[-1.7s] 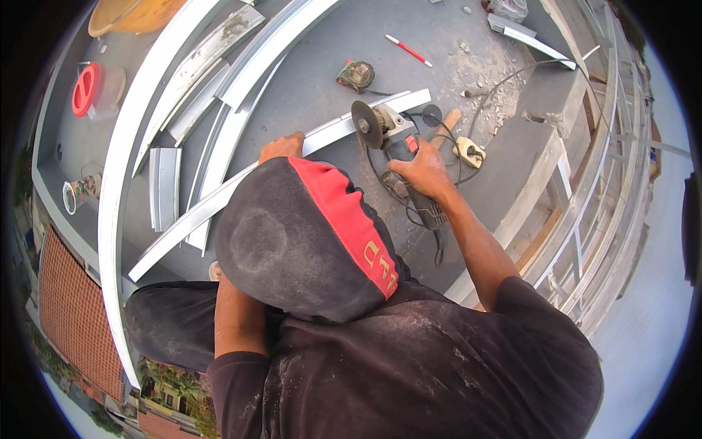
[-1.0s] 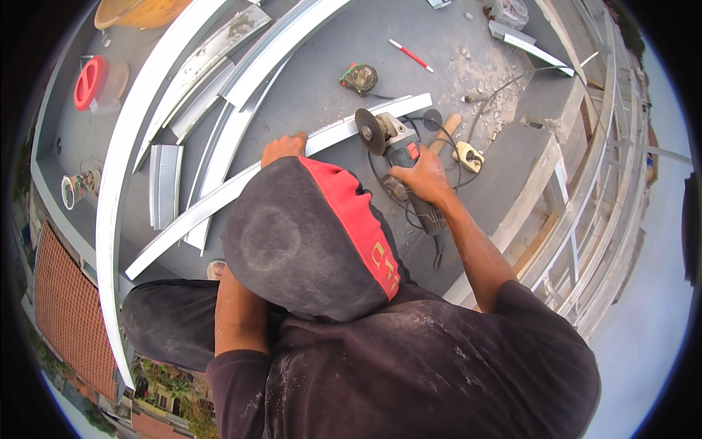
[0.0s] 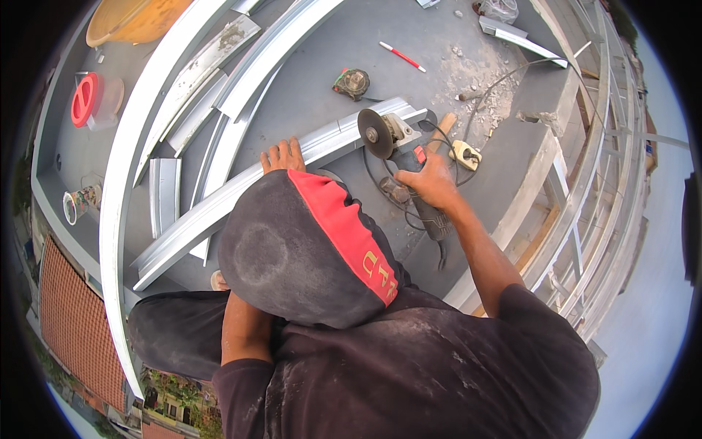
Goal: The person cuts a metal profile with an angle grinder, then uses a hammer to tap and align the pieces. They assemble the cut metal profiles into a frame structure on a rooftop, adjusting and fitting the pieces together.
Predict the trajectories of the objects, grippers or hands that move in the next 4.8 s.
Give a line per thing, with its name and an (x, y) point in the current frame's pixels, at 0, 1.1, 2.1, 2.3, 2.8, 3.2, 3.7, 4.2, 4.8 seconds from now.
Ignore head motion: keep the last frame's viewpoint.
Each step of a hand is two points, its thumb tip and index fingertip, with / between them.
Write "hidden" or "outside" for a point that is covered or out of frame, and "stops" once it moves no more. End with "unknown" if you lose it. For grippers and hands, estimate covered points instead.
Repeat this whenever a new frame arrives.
angle grinder: (409, 164) (405, 167) (445, 131) (448, 125) (477, 103) (438, 84) (440, 79) (435, 78) (441, 70)
notched metal channel profile: (280, 167) (278, 168) (271, 166) (269, 163) (266, 113) (262, 109) (278, 121) (280, 115) (252, 78)
left hand: (313, 175)/(289, 138) (311, 173)/(290, 137) (302, 176)/(281, 141) (297, 180)/(279, 144) (270, 148)/(238, 111) (269, 145)/(238, 109) (289, 150)/(258, 123) (283, 149)/(248, 117) (261, 127)/(212, 99)
right hand: (398, 175)/(412, 155) (392, 180)/(410, 160) (478, 116)/(438, 117) (480, 115)/(442, 109) (474, 96)/(464, 94) (432, 75)/(434, 80) (434, 66)/(442, 71) (430, 66)/(446, 75) (426, 69)/(451, 79)

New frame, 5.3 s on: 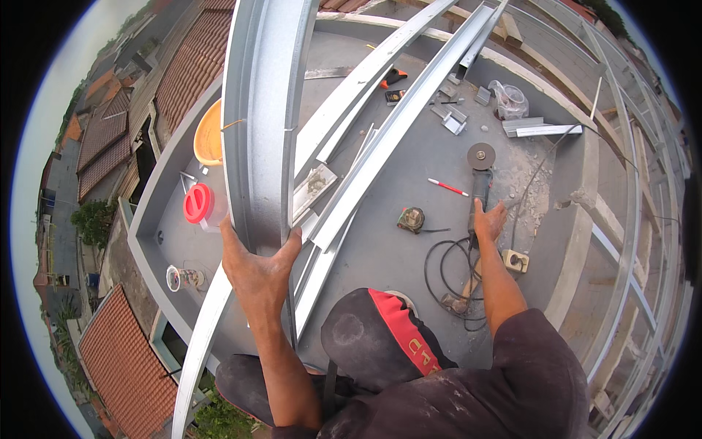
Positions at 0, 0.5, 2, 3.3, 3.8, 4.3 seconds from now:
notched metal channel profile: (263, 192) (222, 174) (84, 374) (88, 315) (76, 360) (89, 313)
left hand: (295, 230)/(247, 211) (278, 227)/(204, 213) (132, 393)/(152, 300) (111, 364)/(96, 234) (124, 383)/(95, 256) (143, 388)/(100, 250)
right hand: (477, 200)/(502, 200) (434, 51)/(401, 43) unknown

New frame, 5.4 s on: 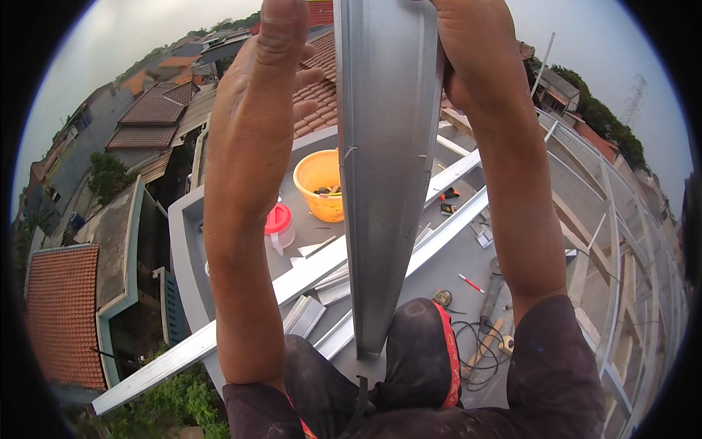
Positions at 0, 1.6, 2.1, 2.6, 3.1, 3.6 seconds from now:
notched metal channel profile: (384, 192) (375, 204) (403, 200) (399, 218) (407, 195) (392, 184)
left hand: (325, 36)/(299, 47) (342, 17)/(353, 66) (404, 16)/(393, 53) (403, 37)/(366, 17) (440, 10)/(384, 22) (414, 209)/(371, 180)
right hand: (422, 33)/(408, 19) (399, 76)/(405, 78) (442, 78)/(453, 38) unknown

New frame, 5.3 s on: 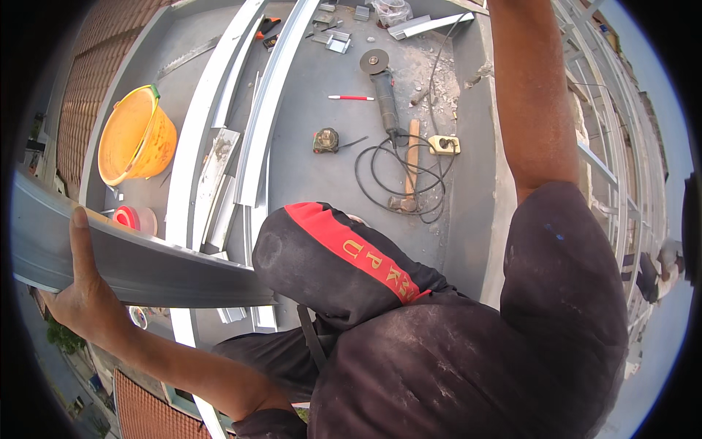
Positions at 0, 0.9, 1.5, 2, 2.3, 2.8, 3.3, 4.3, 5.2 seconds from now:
notched metal channel profile: (121, 261) (135, 185) (175, 208) (193, 200) (205, 177) (227, 130) (373, 196) (461, 199) (474, 197)
wooden-handled hammer: (411, 171) (411, 171) (411, 171) (406, 177) (375, 197) (417, 69) (572, 323) (586, 273) (551, 219)
cream power socket block: (443, 145) (443, 145) (443, 145) (444, 144) (436, 161) (440, 204) stops
left hand: (82, 212)/(55, 226) (165, 204)/(120, 156) (186, 266)/(142, 214) (202, 264)/(164, 232) (210, 234)/(177, 209) (210, 195)/(188, 162) (365, 240)/(334, 209) (474, 228)/(428, 208) (486, 211)/(447, 204)
right hand: outside (395, 211)/(398, 204) (428, 206)/(421, 195) (413, 200)/(408, 194) (380, 219)/(384, 214) (426, 78)/(408, 90) (577, 305)/(565, 302) (552, 273)/(549, 273) (517, 228)/(522, 225)

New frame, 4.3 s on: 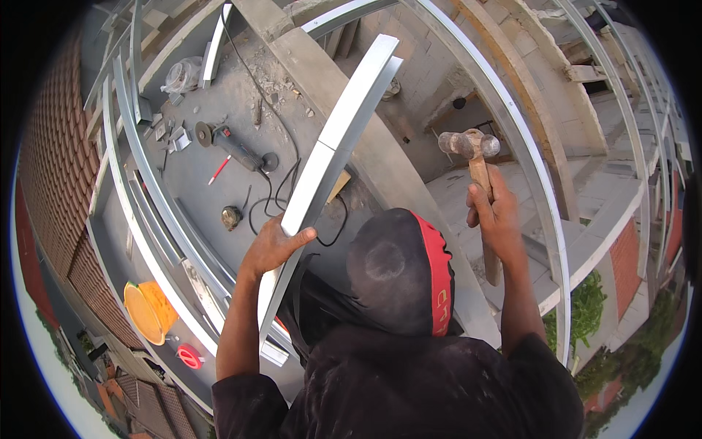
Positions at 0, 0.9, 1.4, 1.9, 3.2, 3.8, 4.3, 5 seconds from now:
notched metal channel profile: (305, 203) (329, 176) stops
wooden-handled hammer: (482, 192) (403, 148) (400, 145) (394, 148) (401, 143) (414, 152) (399, 149) (402, 163)
left hand: (317, 233)/(298, 226) (339, 188)/(317, 201) (337, 189)/(317, 202) (336, 187)/(314, 200) (336, 188)/(316, 200) (330, 184)/(310, 195) (334, 188)/(311, 197) (335, 193)/(313, 197)
right hand: (470, 186)/(472, 183) (400, 161)/(407, 150) (400, 158)/(410, 151) (396, 157)/(408, 152) (400, 155)/(413, 149) (410, 159)/(419, 147) (393, 158)/(403, 145) (380, 167)/(393, 157)

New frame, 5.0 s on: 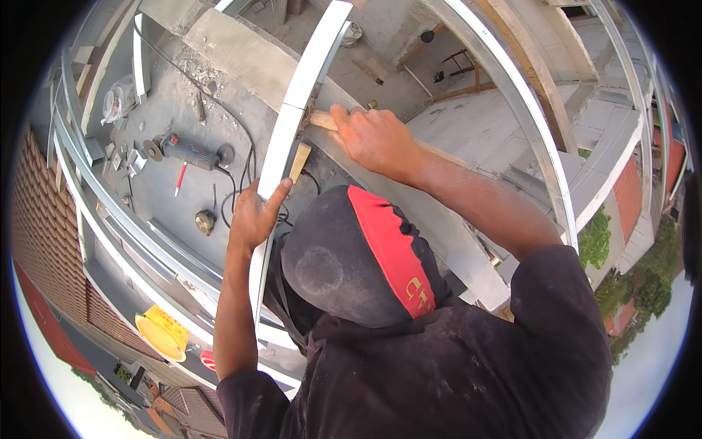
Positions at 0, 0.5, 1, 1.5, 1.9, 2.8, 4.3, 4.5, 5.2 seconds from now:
notched metal channel profile: (276, 165) (275, 169) (277, 172) (279, 174) (277, 179) (219, 284) (225, 257) (223, 261) (221, 263)
wooden-handled hammer: (356, 132) (358, 137) (369, 146) (372, 126) (378, 146) (391, 171) (189, 204) (191, 208) (189, 216)
left hand: (288, 184)/(271, 189) (288, 183)/(271, 190) (289, 189)/(272, 193) (290, 190)/(268, 193) (287, 189)/(273, 194) (221, 287)/(231, 285) (228, 255)/(229, 265) (227, 261)/(230, 270) (223, 260)/(229, 270)
right hand: (333, 140)/(346, 124) (333, 142)/(347, 129) (354, 157)/(365, 138) (369, 139)/(374, 122) (368, 125)/(361, 141) (378, 179)/(375, 157) (191, 211)/(186, 202) (193, 212)/(190, 203) (192, 220)/(192, 209)

